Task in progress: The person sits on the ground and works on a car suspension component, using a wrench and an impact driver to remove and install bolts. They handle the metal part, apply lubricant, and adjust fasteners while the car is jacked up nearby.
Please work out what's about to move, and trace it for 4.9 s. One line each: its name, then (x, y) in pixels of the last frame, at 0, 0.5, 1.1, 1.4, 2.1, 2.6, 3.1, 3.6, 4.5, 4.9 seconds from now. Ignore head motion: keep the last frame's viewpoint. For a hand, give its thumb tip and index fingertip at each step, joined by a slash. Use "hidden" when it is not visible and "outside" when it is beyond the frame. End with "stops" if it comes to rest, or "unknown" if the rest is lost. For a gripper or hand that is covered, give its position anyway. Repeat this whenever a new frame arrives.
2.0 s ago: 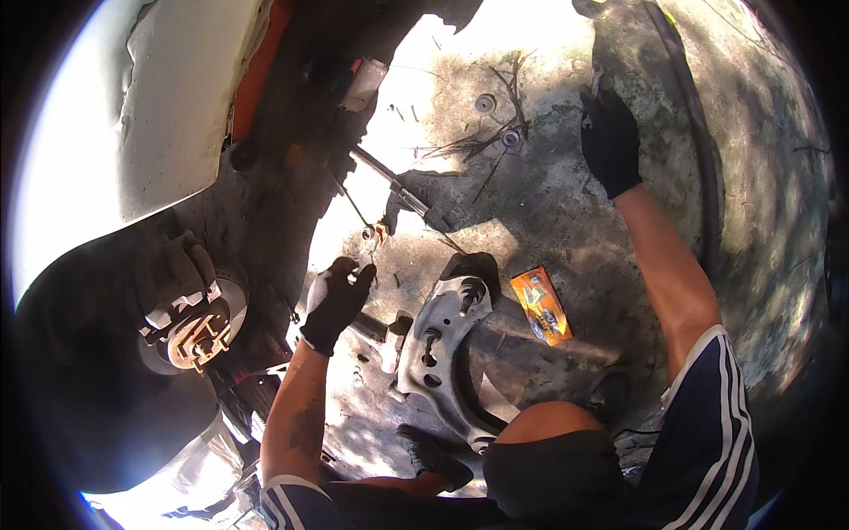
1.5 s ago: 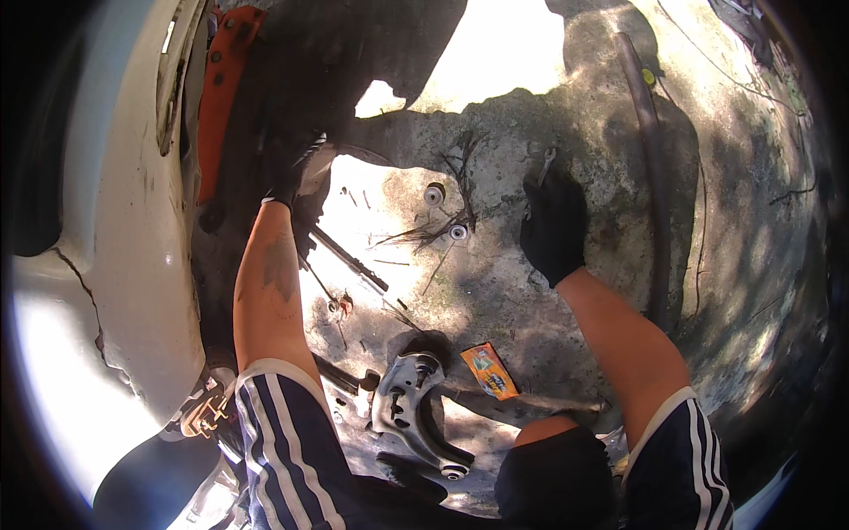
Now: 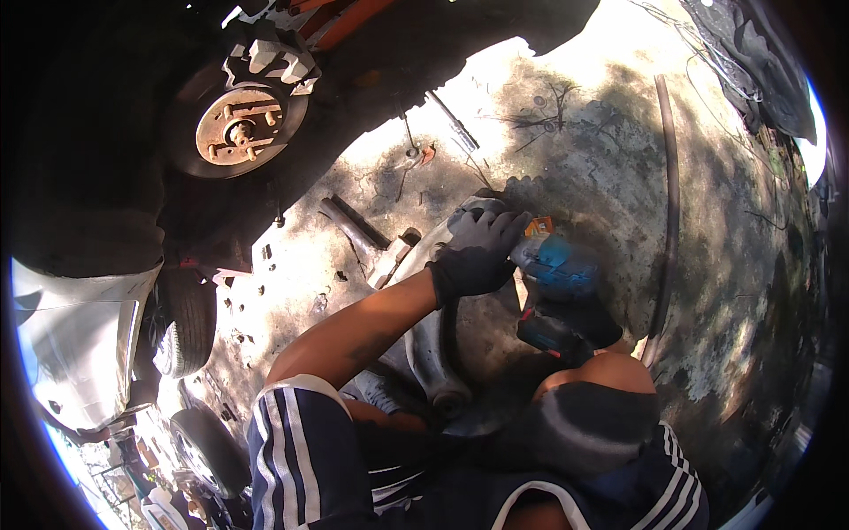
blue cordless impact wrench: (557, 285) (615, 294) (596, 238) (600, 243) (602, 246) (602, 246) hidden hidden hidden hidden
worn steel deep socket: (453, 179) (387, 200) (425, 208) (445, 213) hidden hidden hidden hidden hidden hidden
left hand: (520, 268)/(523, 227) (399, 202)/(384, 205) (392, 211)/(379, 201) (374, 295)/(358, 288) (321, 278)/(309, 278) unknown
right hand: (544, 304)/(543, 286) (584, 287)/(588, 267) (591, 233)/(596, 224) (582, 243)/(594, 224) (619, 306)/(629, 282) (704, 512)/(688, 512) unknown

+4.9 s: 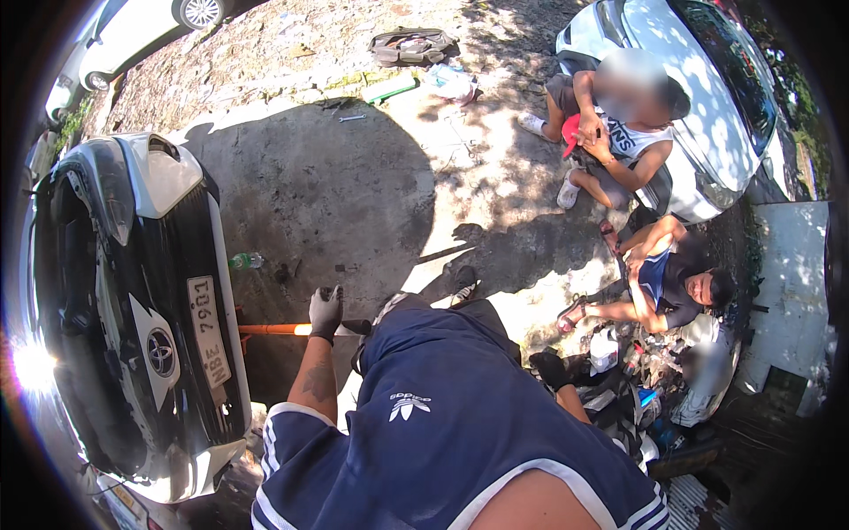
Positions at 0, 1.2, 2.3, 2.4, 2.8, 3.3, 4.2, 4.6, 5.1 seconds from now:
green plastic socket case: (389, 87) (389, 87) (379, 91) (380, 92) (361, 72) (351, 88) (347, 95) (377, 121) (375, 121)
left hand: (337, 291)/(331, 296) (254, 65)/(255, 69) (372, 103)/(372, 91) (373, 104)/(373, 92) (344, 81)/(346, 86) (326, 102)/(331, 97) (324, 110)/(329, 102) (336, 102)/(348, 93) (339, 99)/(342, 97)
right hand: (528, 356)/(530, 354) (473, 134)/(475, 146) (358, 109)/(357, 122) (358, 109)/(358, 122) (371, 75)/(378, 87) (360, 95)/(355, 105) (358, 105)/(353, 116) (388, 128)/(389, 136) (404, 124)/(407, 133)

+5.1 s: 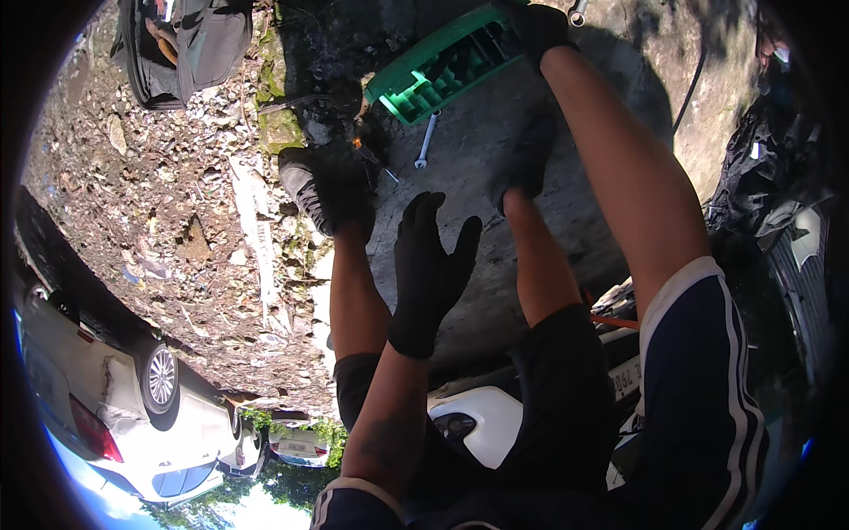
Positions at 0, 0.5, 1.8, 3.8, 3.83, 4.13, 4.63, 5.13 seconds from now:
green plastic socket case: (444, 64) (445, 62) (449, 67) (463, 72) stops
left hand: (473, 224)/(443, 198) (460, 213)/(424, 186) (379, 67)/(387, 44) (557, 501)/(590, 494) (559, 507)/(592, 499) outside/(603, 524) (714, 458)/(717, 449) (821, 311)/(822, 302)
right hand: (497, 5)/(505, 4) (494, 28)/outside (436, 65)/(450, 55) (554, 442)/(514, 394) (551, 444)/(516, 399) (606, 465)/(608, 433) (731, 457)/(732, 445) (737, 348)/(730, 343)

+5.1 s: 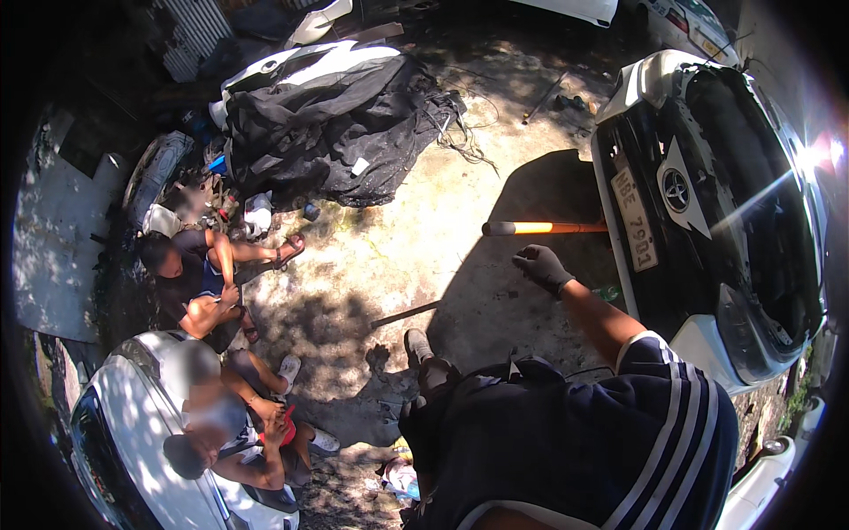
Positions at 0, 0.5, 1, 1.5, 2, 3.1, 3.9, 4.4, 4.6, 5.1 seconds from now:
left hand: (413, 403)/(413, 409) (263, 230)/(279, 236) (343, 153)/(342, 163) (360, 116)/(361, 124) (457, 26)/(456, 33) (547, 7)/(542, 6) (618, 35)/(616, 35) (640, 38)/(640, 40) (643, 35)/(643, 38) (615, 104)/(616, 116)
right hand: (514, 259)/(518, 263) (543, 249)/(528, 266) (518, 254)/(515, 256) (503, 201)/(498, 209) (513, 122)/(510, 124) (569, 22)/(573, 29) (610, 47)/(606, 52) (615, 17)/(617, 21) (612, 24)/(611, 27) (618, 107)/(616, 112)

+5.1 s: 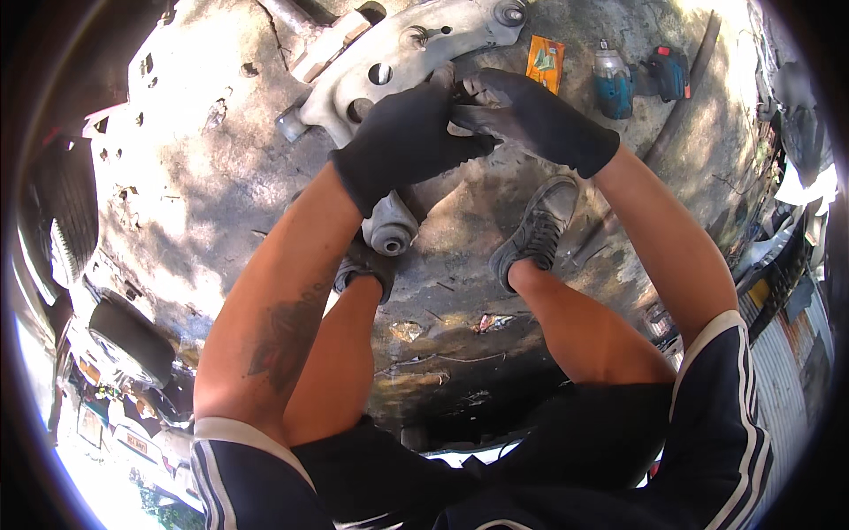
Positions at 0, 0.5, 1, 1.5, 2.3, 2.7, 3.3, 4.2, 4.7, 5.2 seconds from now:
blue cordless impact wrench: (637, 79) (637, 79) (637, 79) (637, 79) (637, 79) (637, 79) (637, 79) (631, 82) (660, 94) (661, 110)
grey metal control arm: (378, 86) (378, 86) (375, 101) (431, 124) (538, 150) (547, 155) (551, 168) stops
dark deep socket: (464, 95) (444, 3) (498, 1) (506, 8) (520, 79) (510, 53) (489, 52) (553, 130) (541, 28) (572, 33)
left hand: (476, 147)/(456, 72) (404, 58)/outside (341, 107)/(327, 67) (395, 179)/(378, 162) (547, 242)/(511, 220) (545, 255)/(517, 231) (505, 82)/(493, 66) (551, 131)/(586, 114) (570, 9)/(577, 3) (589, 72)/(576, 44)
right hand: (465, 125)/(462, 98) outside outside outside (502, 63)/(482, 43) (498, 79)/(483, 47) (489, 72)/(466, 37) (626, 88)/(622, 57) (636, 104)/(644, 79) (658, 120)/(660, 68)

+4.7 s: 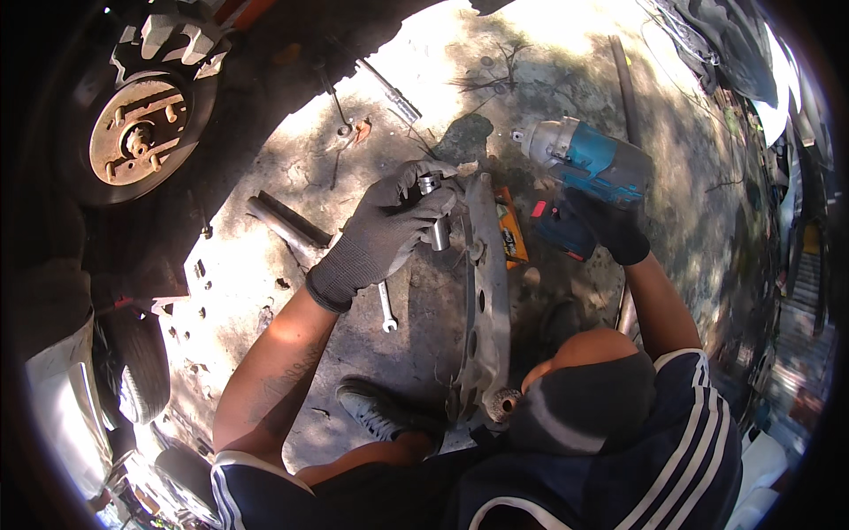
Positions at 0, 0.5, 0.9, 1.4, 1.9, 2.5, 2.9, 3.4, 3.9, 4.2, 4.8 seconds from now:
blue cordless impact wrench: (584, 179) (578, 203) (574, 252) (587, 246) (597, 266) (481, 139) (302, 241) (344, 305) (336, 295) (331, 308) (368, 281)
dark deep socket: (435, 215) (445, 214) (447, 263) (475, 250) (497, 279) (407, 186) (349, 130) (401, 261) (373, 247) (373, 262) (433, 256)
left hand: (443, 189)/(455, 171) (469, 236)/(453, 219) (473, 310)/(452, 285) (475, 250)/(476, 234) (496, 282)/(504, 271) (439, 163)/(446, 93) (292, 196)/(314, 195) (347, 313)/(347, 295) (334, 295)/(337, 283) (336, 308)/(339, 302) (372, 294)/(369, 280)
right hand: (567, 205)/(565, 176) (579, 213)/(562, 162) (570, 267)/(545, 218) (579, 279)/(557, 220) (592, 292)/(585, 231) (490, 124)/(477, 68) (463, 194)/(446, 176) (525, 257)/(529, 253) (519, 237)/(523, 234) (527, 159)/(528, 156) (548, 155)/(547, 143)

